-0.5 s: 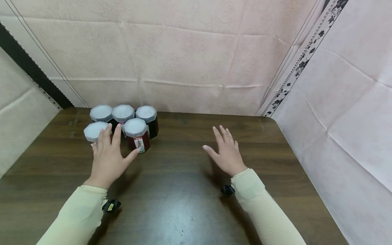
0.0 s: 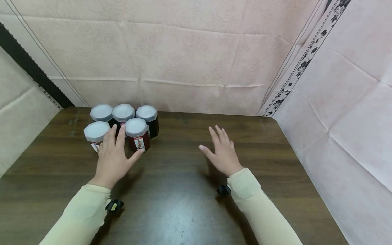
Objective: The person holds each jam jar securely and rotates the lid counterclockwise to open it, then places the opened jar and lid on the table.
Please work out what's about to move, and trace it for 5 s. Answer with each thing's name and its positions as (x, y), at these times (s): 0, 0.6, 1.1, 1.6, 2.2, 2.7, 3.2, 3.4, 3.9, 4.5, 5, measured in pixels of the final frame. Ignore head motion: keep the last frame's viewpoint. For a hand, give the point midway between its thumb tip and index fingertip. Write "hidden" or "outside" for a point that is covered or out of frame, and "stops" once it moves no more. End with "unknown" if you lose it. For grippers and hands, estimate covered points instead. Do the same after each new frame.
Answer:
red jam jar: (139, 138) (139, 138) (139, 138) (139, 138) (139, 138) (139, 139) (138, 138) (139, 138) (139, 139) (143, 140) (148, 139)
translucent octagonal plastic lid: (136, 127) (136, 127) (136, 127) (136, 127) (136, 127) (136, 128) (136, 127) (136, 127) (138, 128) (144, 130) (152, 132)
left hand: (131, 138) (130, 138) (130, 138) (131, 139) (133, 137) (134, 136) (137, 136) (136, 136) (137, 136) (140, 138) (146, 140)

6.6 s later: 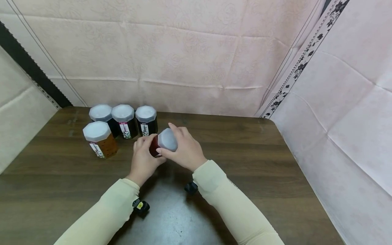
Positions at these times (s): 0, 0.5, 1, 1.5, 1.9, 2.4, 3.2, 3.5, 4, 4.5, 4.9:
red jam jar: (162, 144) (164, 145) (165, 146) (166, 146) (166, 147) (168, 148) (168, 150) (168, 152) (168, 153) stops
translucent octagonal plastic lid: (168, 140) (171, 140) (171, 141) (172, 141) (173, 142) (174, 143) (175, 145) (174, 147) (175, 149) (176, 151) (176, 152)
left hand: (160, 146) (164, 146) (165, 147) (165, 149) (166, 150) (166, 151) (166, 154) (166, 154) (166, 155) (167, 157) (166, 158)
right hand: (163, 137) (165, 137) (166, 138) (167, 139) (168, 140) (169, 141) (169, 144) (168, 146) (169, 147) (169, 149) (168, 152)

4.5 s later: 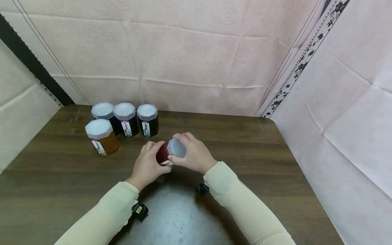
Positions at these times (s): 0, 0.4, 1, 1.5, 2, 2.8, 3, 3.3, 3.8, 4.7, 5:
red jam jar: (169, 152) (169, 153) (170, 154) (171, 155) (172, 155) (172, 157) (171, 157) (172, 157) (172, 159) stops
translucent octagonal plastic lid: (176, 148) (176, 150) (177, 151) (178, 152) (179, 153) (180, 155) (179, 155) (180, 155) (180, 157) (181, 159) (181, 160)
left hand: (167, 154) (167, 156) (167, 156) (168, 156) (169, 157) (169, 158) (170, 158) (170, 159) (170, 160) (171, 162) (170, 163)
right hand: (170, 147) (169, 149) (169, 150) (171, 152) (172, 153) (172, 155) (172, 156) (172, 156) (173, 157) (174, 160) (174, 161)

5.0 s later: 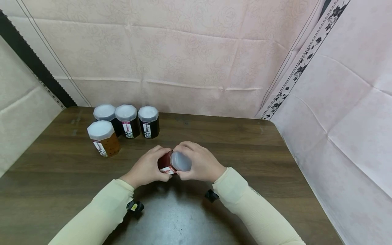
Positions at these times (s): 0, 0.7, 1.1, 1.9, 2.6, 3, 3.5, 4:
red jam jar: (173, 163) (172, 165) (172, 165) (154, 159) (159, 152) (160, 149) (164, 147) (166, 143)
translucent octagonal plastic lid: (181, 161) (180, 164) (181, 165) (204, 151) (204, 142) (207, 139) (211, 137) (213, 135)
left hand: (170, 164) (169, 166) (169, 166) (155, 162) (159, 153) (160, 150) (163, 147) (165, 144)
right hand: (174, 162) (173, 166) (174, 167) (193, 152) (198, 142) (201, 139) (205, 136) (206, 135)

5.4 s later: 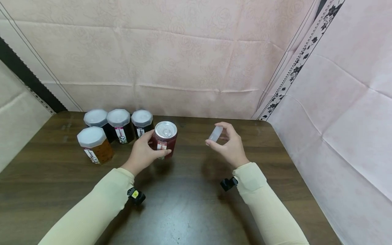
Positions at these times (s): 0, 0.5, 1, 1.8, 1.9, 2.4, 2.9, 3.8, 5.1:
red jam jar: (164, 140) (164, 137) (164, 134) (166, 129) (167, 129) (167, 127) (168, 124) (171, 122) (172, 119)
translucent octagonal plastic lid: (216, 134) (216, 134) (218, 135) (216, 133) (215, 133) (214, 131) (210, 129) (208, 126) (206, 125)
left hand: (163, 139) (163, 136) (163, 134) (165, 129) (165, 128) (166, 126) (166, 123) (170, 122) (171, 119)
right hand: (210, 133) (211, 133) (214, 133) (213, 131) (213, 130) (212, 128) (209, 126) (208, 124) (207, 123)

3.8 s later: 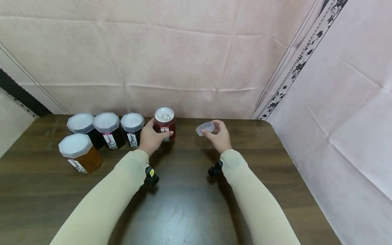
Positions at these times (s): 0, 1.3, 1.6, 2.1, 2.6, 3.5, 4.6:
red jam jar: (165, 125) (166, 121) (166, 121) (169, 118) stops
translucent octagonal plastic lid: (205, 129) (203, 127) (204, 124) (201, 124) (199, 124) (196, 124) (193, 125)
left hand: (164, 125) (165, 121) (166, 120) (168, 118) (168, 115) stops
right hand: (205, 126) (204, 125) (205, 122) (201, 122) (199, 121) (196, 122) (193, 123)

